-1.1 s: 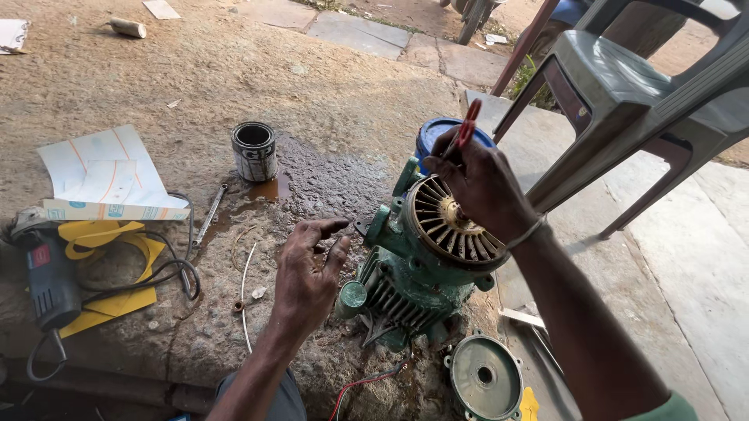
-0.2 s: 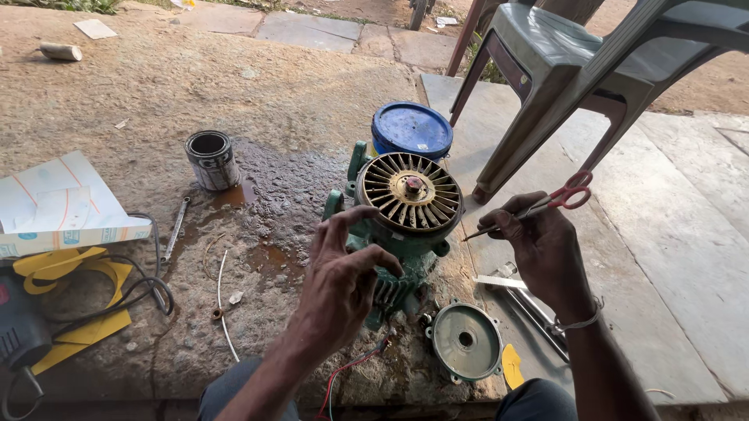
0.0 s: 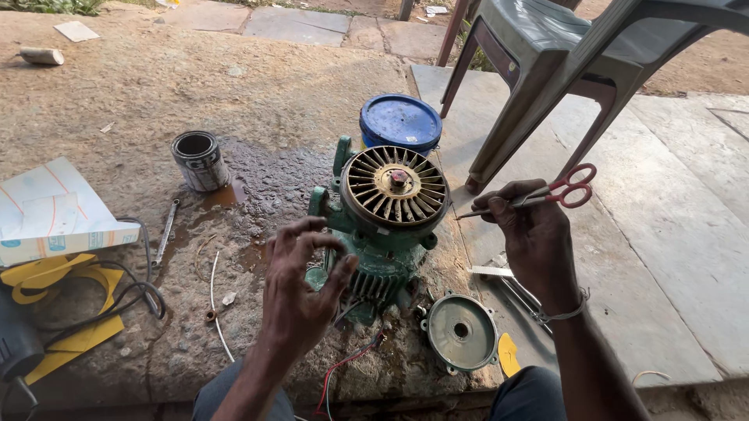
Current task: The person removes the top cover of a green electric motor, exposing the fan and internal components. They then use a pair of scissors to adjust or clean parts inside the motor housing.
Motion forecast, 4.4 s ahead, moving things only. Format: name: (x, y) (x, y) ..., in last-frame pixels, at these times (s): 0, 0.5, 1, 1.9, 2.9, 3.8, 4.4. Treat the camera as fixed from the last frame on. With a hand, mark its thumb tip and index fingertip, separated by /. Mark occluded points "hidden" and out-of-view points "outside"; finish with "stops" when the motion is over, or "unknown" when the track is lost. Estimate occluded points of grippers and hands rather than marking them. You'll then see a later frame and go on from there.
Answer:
red-handled scissors: (540, 198) (470, 271) (502, 290) (549, 317) (364, 413) (492, 356) (499, 352)
left hand: (343, 262)/(338, 265) (376, 320)/(375, 309) (365, 310)/(356, 278) (365, 270)/(330, 230) (323, 288)/(297, 265) (428, 373)/(422, 327) outside/(448, 373)
right hand: (497, 203)/(499, 197) (445, 283)/(438, 276) (425, 195)/(426, 195) (557, 306)/(542, 309) (362, 417)/(372, 413) (482, 350)/(483, 343) (488, 351)/(491, 344)

